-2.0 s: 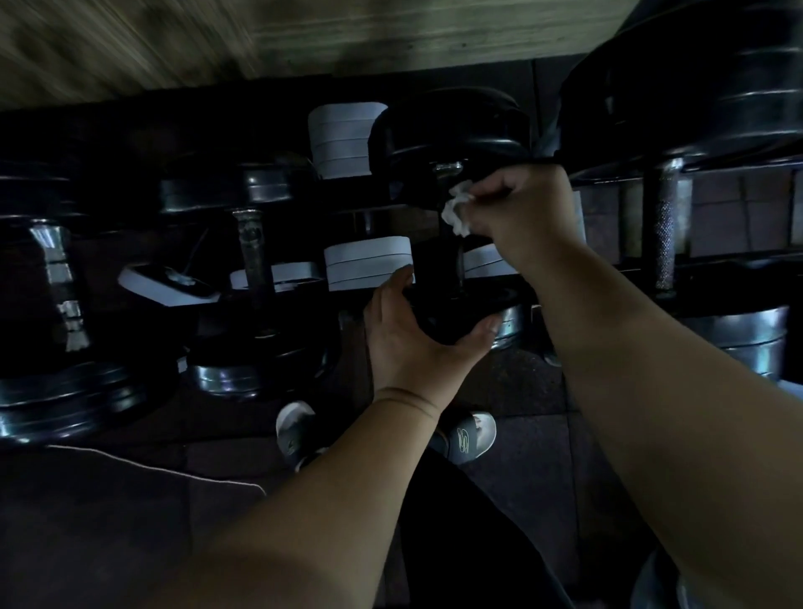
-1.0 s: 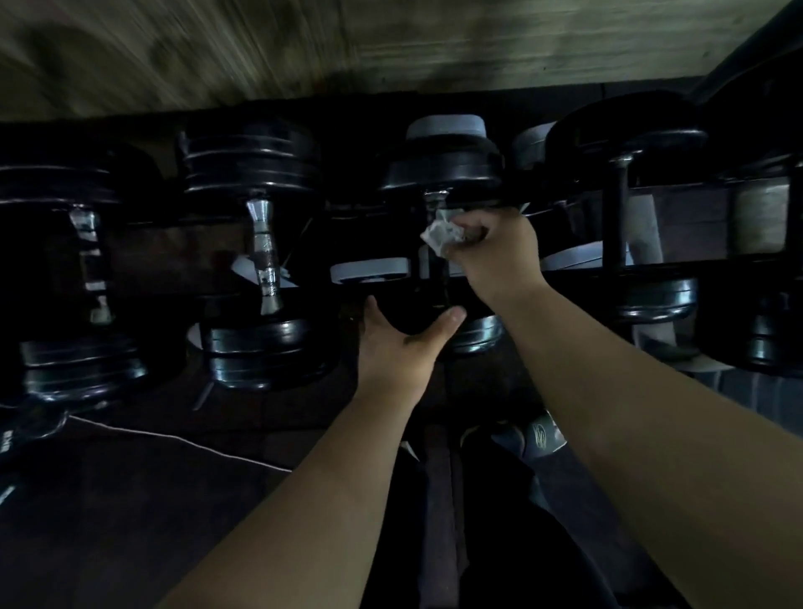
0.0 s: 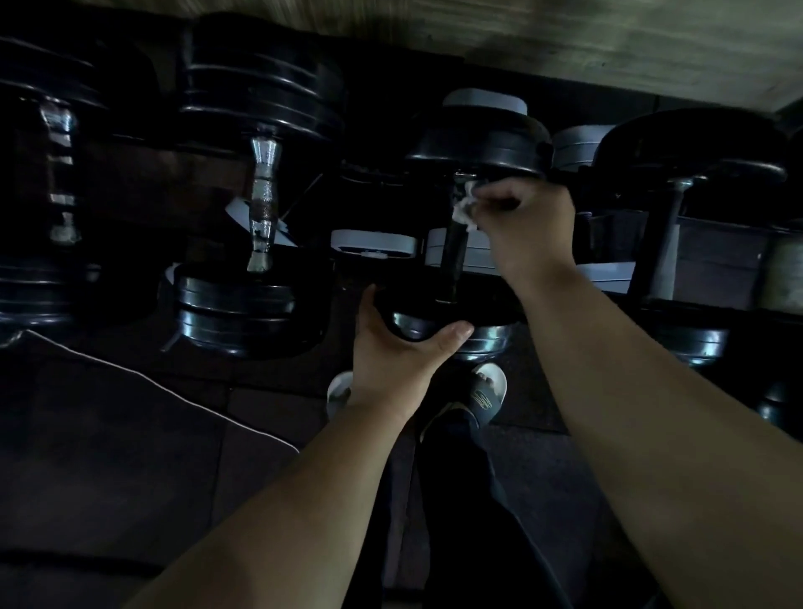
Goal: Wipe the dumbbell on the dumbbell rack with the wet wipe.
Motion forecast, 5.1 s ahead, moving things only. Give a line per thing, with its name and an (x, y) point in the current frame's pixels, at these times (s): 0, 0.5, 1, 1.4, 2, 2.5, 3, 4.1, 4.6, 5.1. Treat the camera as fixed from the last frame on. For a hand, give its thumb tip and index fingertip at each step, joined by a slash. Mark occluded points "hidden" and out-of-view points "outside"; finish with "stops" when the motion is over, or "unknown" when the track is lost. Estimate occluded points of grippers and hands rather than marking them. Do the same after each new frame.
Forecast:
crumpled white wet wipe: (467, 207) (460, 230) (459, 220) (459, 212) (455, 242) (453, 260) (456, 250) (464, 219) (456, 234) (448, 275)
left hand: (467, 328)/(414, 290) (464, 332)/(420, 293) (466, 327)/(410, 288) (466, 324)/(409, 286) (464, 329)/(412, 290) (447, 268)/(455, 232) (437, 235)/(442, 228) (450, 219)/(447, 210) (445, 230)/(446, 222) (442, 272)/(438, 262)
right hand: (474, 200)/(474, 190) (467, 221)/(474, 210) (457, 217)/(473, 213) (462, 225)/(464, 210) (457, 257)/(454, 249) (466, 273)/(466, 256) (475, 295)/(482, 289) (445, 338)/(492, 313) stops

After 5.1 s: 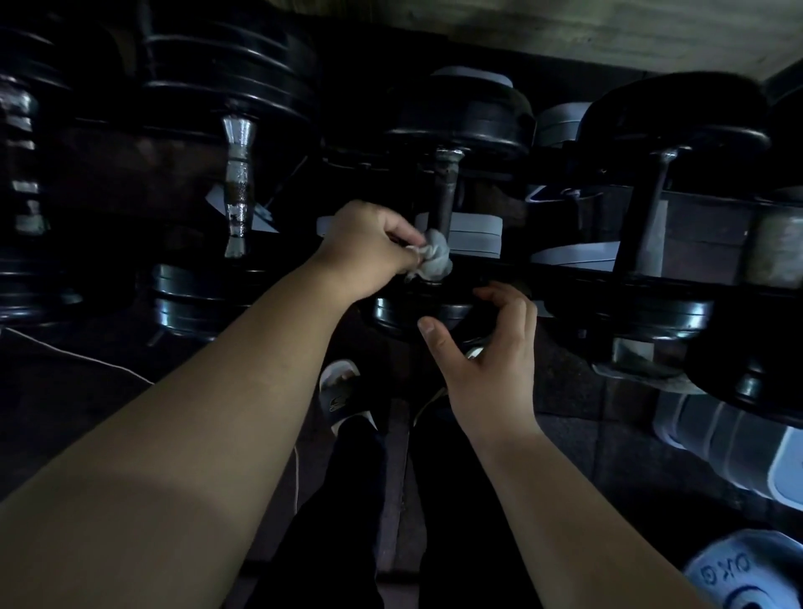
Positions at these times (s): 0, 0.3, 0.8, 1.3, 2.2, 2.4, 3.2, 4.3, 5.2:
crumpled white wet wipe: (432, 256) (392, 216) (236, 216) (241, 161) (222, 184) (225, 196) (210, 222) (216, 196) (219, 167)
left hand: (426, 253)/(422, 243) (380, 220)/(373, 205) (214, 213)/(230, 214) (214, 241)/(149, 234) (210, 256)/(155, 252) (208, 257)/(154, 255) (208, 257)/(151, 254) (208, 257)/(149, 248) (208, 258)/(156, 248)
right hand: (427, 323)/(474, 293) (410, 290)/(432, 255) (248, 232)/(242, 204) (247, 169)/(249, 154) (219, 184)/(224, 162) (229, 213)/(234, 206) (241, 251)/(220, 244) (217, 179)/(232, 170) (244, 171)/(240, 157)

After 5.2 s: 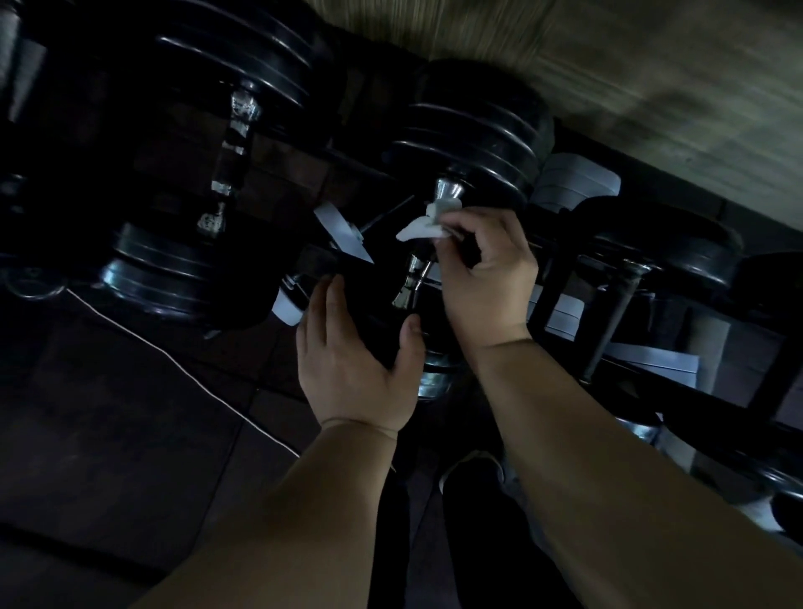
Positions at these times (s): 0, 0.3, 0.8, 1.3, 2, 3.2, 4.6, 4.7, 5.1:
crumpled white wet wipe: (428, 224) (440, 220) (413, 210) (406, 230) (412, 253) (411, 270) (407, 276) (398, 268) (263, 199)
left hand: (405, 313)/(335, 282) (405, 312)/(335, 282) (404, 314)/(337, 284) (405, 311)/(334, 286) (405, 312)/(334, 286) (403, 315)/(334, 286) (388, 321)/(327, 253) (316, 287)/(264, 221) (196, 227)/(107, 182)
right hand: (451, 234)/(453, 221) (455, 232)/(457, 215) (440, 220)/(436, 203) (441, 241)/(416, 227) (434, 252)/(430, 236) (424, 275)/(408, 263) (435, 274)/(426, 264) (426, 267)/(414, 257) (285, 196)/(267, 190)

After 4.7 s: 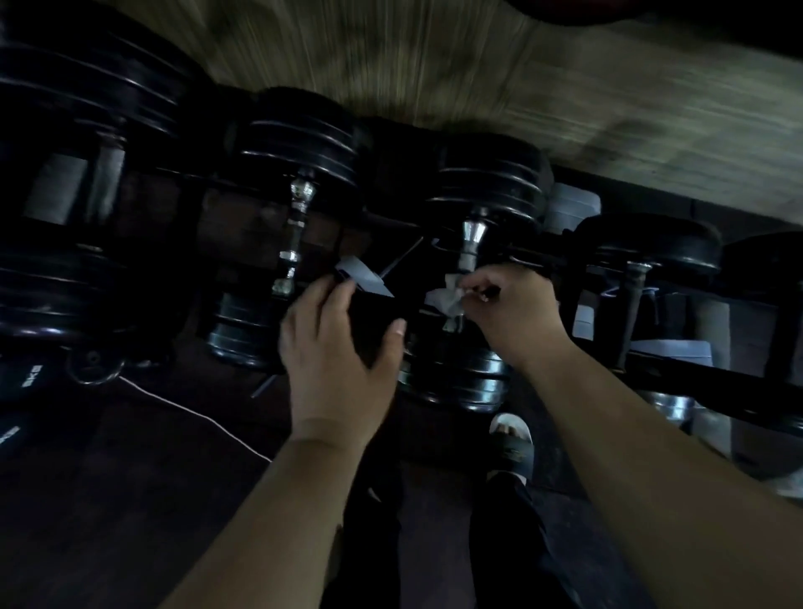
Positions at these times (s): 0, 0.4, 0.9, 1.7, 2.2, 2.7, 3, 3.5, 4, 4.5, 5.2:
crumpled white wet wipe: (448, 298) (337, 259) (290, 201) (286, 231) (270, 276) (278, 258) (292, 255) (293, 254) (305, 247) (298, 222) (281, 254)
left hand: (397, 320)/(344, 275) (289, 289)/(203, 265) (275, 292)/(212, 278) (276, 294)/(212, 284) (275, 293)/(212, 282) (273, 294)/(212, 283) (275, 295)/(213, 286) (272, 296)/(209, 283) (273, 297)/(212, 287) (273, 296)/(213, 288) (266, 293)/(213, 280)
right hand: (471, 293)/(460, 287) (353, 254)/(341, 252) (277, 199)/(304, 191) (296, 230)/(294, 219) (297, 277)/(271, 281) (282, 253)/(263, 248) (301, 253)/(293, 244) (297, 250)/(289, 237) (307, 244)/(306, 230) (306, 223)/(297, 210) (280, 258)/(273, 242)

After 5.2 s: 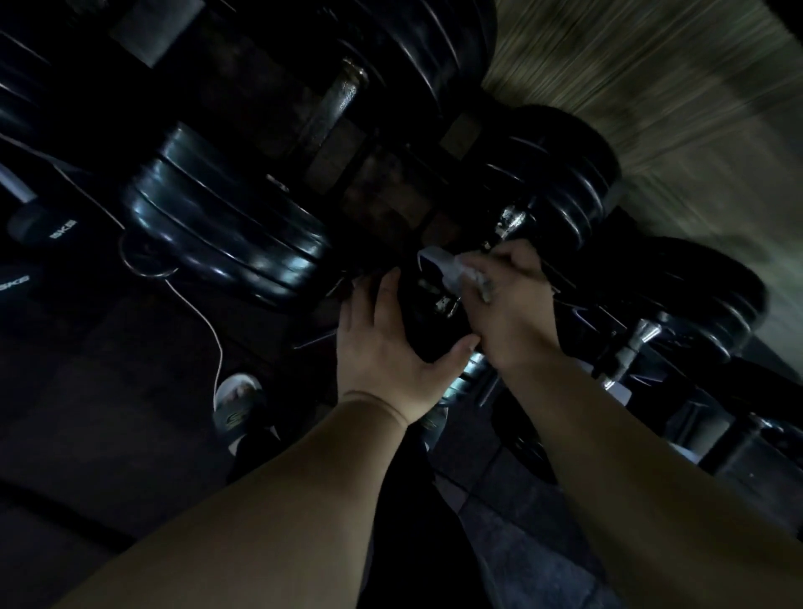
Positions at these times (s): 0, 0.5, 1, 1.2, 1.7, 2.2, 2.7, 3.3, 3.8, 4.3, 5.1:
crumpled white wet wipe: (465, 275) (464, 296) (342, 123) (348, 99) (337, 112) (337, 104) (330, 100) (298, 166) (302, 158) (283, 69) (314, 85)
left hand: (470, 331)/(389, 273) (447, 302)/(408, 207) (284, 169)/(168, 77) (277, 171)/(176, 88) (276, 175)/(184, 99) (271, 177)/(178, 93) (270, 174)/(176, 98) (268, 179)/(182, 96) (264, 164)/(195, 99) (249, 82)/(274, 52) (296, 94)/(314, 75)
right hand: (464, 280)/(460, 257) (461, 303)/(445, 291) (347, 124)/(355, 106) (354, 92)/(370, 81) (335, 117)/(352, 108) (338, 107)/(349, 93) (334, 102)/(342, 93) (301, 165)/(304, 152) (317, 157)/(318, 142) (287, 94)/(302, 72) (146, 202)/(219, 186)

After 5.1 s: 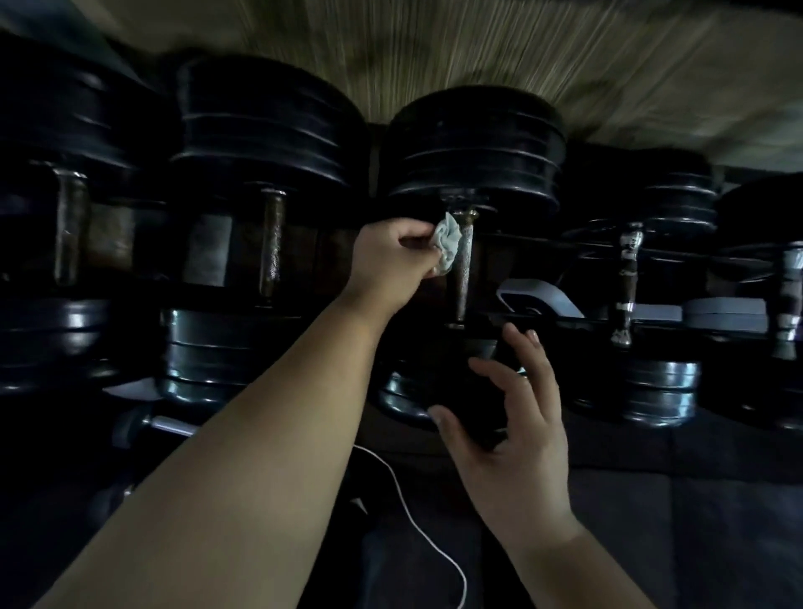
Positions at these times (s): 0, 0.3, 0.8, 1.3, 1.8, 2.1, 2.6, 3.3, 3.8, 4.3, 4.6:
crumpled white wet wipe: (445, 242) (450, 240) (459, 248) (454, 258) (452, 267) (451, 246) (449, 258) (448, 294) (447, 259) hidden hidden
left hand: (435, 256)/(441, 236) (436, 252)/(449, 242) (441, 268)/(448, 251) (444, 282)/(446, 258) (452, 271)/(446, 252) (453, 253)/(447, 234) (448, 271)/(445, 248) (446, 303)/(442, 284) (423, 265)/(418, 228) unknown
right hand: (439, 407)/(471, 364) (437, 398)/(474, 360) (437, 393)/(478, 347) (436, 393)/(477, 347) (436, 393)/(476, 350) (435, 391)/(475, 348) (434, 391)/(475, 348) (434, 396)/(470, 350) (566, 378)/(573, 270) unknown

